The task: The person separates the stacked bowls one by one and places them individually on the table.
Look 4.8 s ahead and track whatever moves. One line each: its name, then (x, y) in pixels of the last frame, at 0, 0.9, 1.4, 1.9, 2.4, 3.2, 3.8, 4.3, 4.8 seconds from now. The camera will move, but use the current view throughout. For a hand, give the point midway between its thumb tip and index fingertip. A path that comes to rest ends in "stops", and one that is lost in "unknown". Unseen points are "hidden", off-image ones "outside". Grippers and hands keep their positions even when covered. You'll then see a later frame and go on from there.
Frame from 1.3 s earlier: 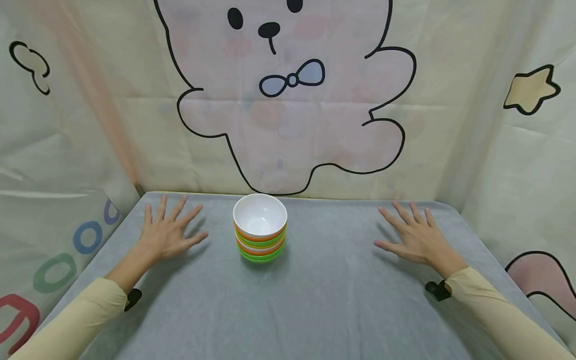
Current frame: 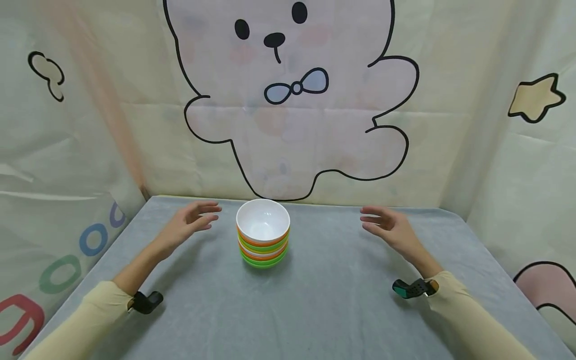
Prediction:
white bowl: (263, 221) (263, 221) (263, 221) (263, 221) (263, 220) (264, 216) (285, 197) (316, 199) (315, 201)
left hand: (218, 212) (234, 222) (246, 224) (255, 224) stops
right hand: (369, 219) (328, 216) (306, 214) (286, 217) (272, 219) (273, 215) (296, 197) (326, 200) (325, 204)

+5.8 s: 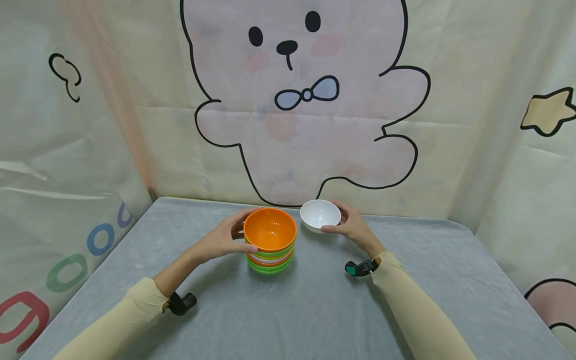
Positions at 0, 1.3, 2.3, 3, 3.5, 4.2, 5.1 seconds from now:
right hand: (328, 215) (345, 215) (358, 218) (349, 224) (334, 224) (311, 225) (288, 226)

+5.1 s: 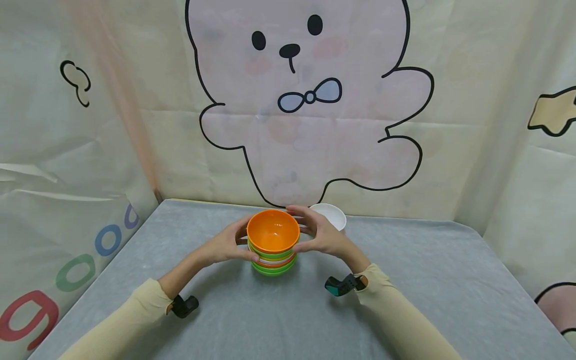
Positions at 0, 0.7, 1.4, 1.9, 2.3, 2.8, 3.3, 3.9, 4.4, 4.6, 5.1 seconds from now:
orange bowl: (274, 231) (274, 231) (275, 228) (282, 216) (293, 212) (316, 214) (332, 214) (344, 222) (355, 226) (362, 226) (372, 224)
right hand: (290, 228) (280, 229) (282, 225) (289, 215) (301, 211) (323, 212) (339, 213) (352, 223) (364, 225) (370, 225) (380, 223)

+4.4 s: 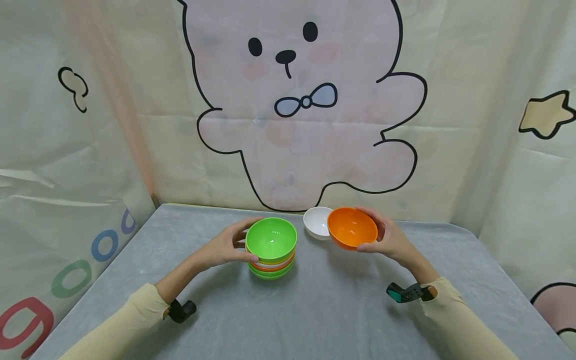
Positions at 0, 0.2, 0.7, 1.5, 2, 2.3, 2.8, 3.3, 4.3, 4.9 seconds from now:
orange bowl: (352, 228) (358, 228) (367, 225) stops
right hand: (361, 227) (367, 227) (376, 225) (378, 224) (376, 227) (377, 227) (387, 222) (398, 218) (380, 224) (358, 221)

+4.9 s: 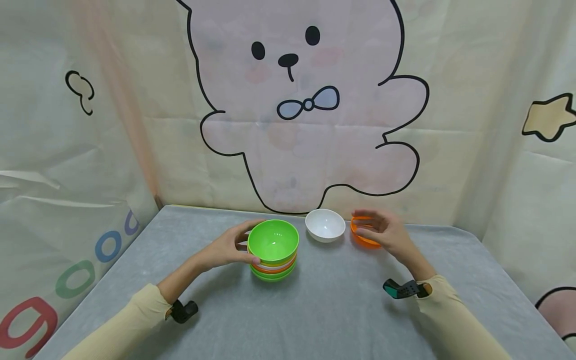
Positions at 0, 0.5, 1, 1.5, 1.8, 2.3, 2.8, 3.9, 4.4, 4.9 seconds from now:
green bowl: (274, 242) (274, 242) (274, 242) (274, 242) (274, 242) (273, 241) (273, 241) (280, 229) (307, 212) (315, 215)
right hand: (360, 223) (341, 223) (325, 226) (308, 228) (296, 233) (285, 237) (281, 238) (288, 229) (314, 213) (323, 215)

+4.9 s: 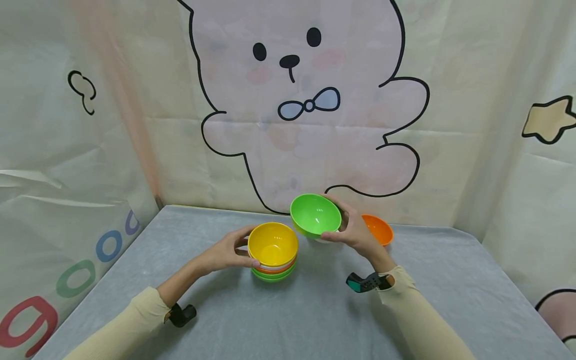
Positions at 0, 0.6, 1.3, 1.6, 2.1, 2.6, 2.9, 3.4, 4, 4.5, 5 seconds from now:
green bowl: (316, 216) (335, 225) (364, 232) (379, 230) (399, 229) (414, 229) (418, 229) (418, 233) stops
right hand: (323, 215) (343, 226) (373, 233) (390, 232) (411, 230) (424, 230) (428, 229) (428, 232) (426, 236) (436, 235) (447, 229)

